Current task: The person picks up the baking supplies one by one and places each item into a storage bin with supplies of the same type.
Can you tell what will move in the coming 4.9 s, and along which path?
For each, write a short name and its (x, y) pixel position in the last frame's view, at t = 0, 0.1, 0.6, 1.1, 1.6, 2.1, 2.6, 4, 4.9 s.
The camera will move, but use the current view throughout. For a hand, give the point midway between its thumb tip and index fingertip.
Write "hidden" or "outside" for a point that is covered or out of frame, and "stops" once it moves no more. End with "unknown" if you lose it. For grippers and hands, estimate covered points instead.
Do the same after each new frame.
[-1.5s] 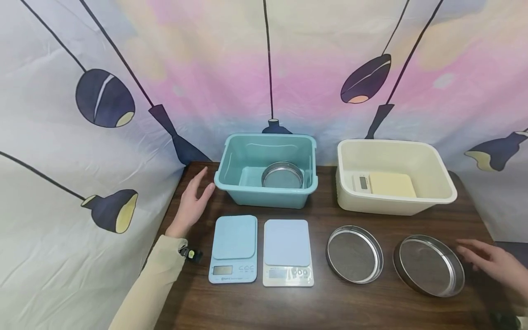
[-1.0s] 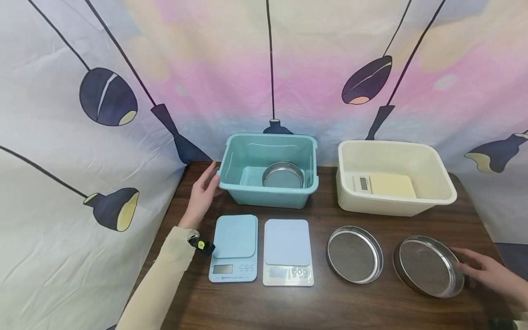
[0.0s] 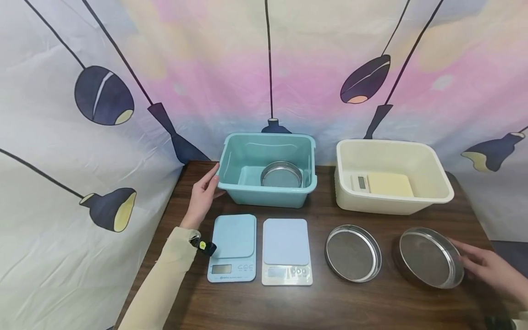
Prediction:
round metal sieve: (431, 258) (432, 257) (430, 250) (424, 247) (413, 243) (396, 236) (381, 221) (335, 170) (307, 160)
right hand: (444, 249) (444, 247) (442, 239) (436, 233) (426, 226) (412, 216) (398, 203) (350, 151) (321, 141)

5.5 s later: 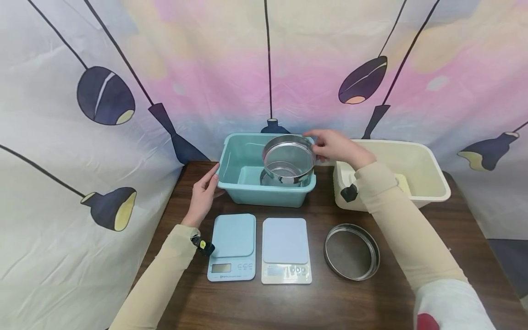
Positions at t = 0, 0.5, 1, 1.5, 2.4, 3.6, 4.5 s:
round metal sieve: (290, 159) (283, 159) (281, 160) (279, 163) (281, 174) stops
right hand: (301, 141) (294, 144) (292, 145) (288, 147) (287, 150) (301, 154) (329, 178)

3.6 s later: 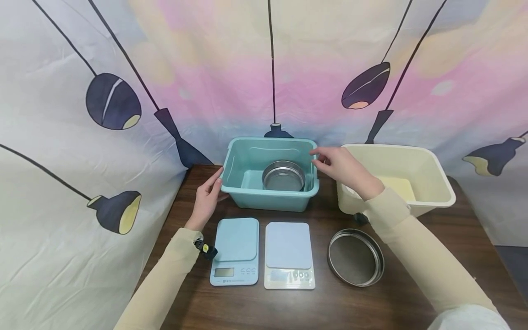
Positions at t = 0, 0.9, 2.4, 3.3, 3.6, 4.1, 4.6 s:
right hand: (304, 158) (332, 182) (365, 231) (368, 240) (367, 242) (364, 242) (361, 237)

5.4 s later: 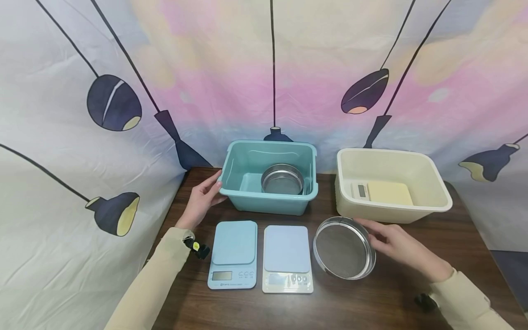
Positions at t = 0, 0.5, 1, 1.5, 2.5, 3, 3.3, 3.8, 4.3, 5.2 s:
round metal sieve: (344, 248) (343, 236) (340, 220) (331, 201) (313, 169) (307, 164) (302, 162) (296, 162) (289, 163) (284, 165)
right hand: (357, 229) (356, 217) (352, 202) (347, 184) (330, 159) (324, 152) (319, 151) (311, 151) (303, 152) (297, 154)

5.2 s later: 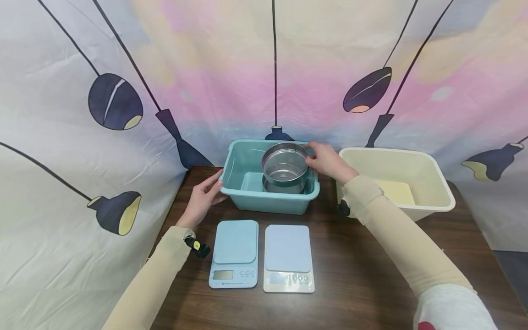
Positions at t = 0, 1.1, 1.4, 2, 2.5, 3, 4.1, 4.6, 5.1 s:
round metal sieve: (285, 164) (285, 173) stops
left hand: (215, 176) (215, 175) (215, 176) (214, 176) (215, 176) (215, 175) (214, 176) (212, 178) (213, 191)
right hand: (299, 153) (299, 156) (301, 155) (310, 158) (323, 161) (346, 167) (415, 182) (440, 191) (443, 198)

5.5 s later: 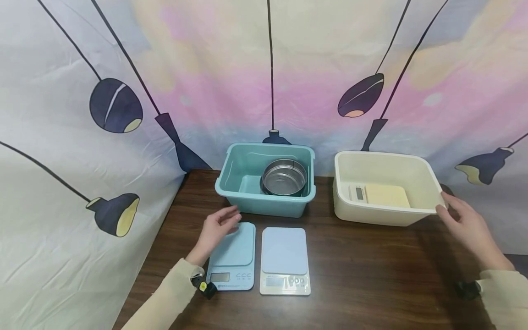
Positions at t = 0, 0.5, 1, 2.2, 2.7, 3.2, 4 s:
white digital kitchen scale: (285, 261) (285, 261) (285, 261) (287, 261) (295, 260) stops
left hand: (231, 212) (260, 233) (263, 240) (267, 250) (276, 247) (274, 254) (275, 255)

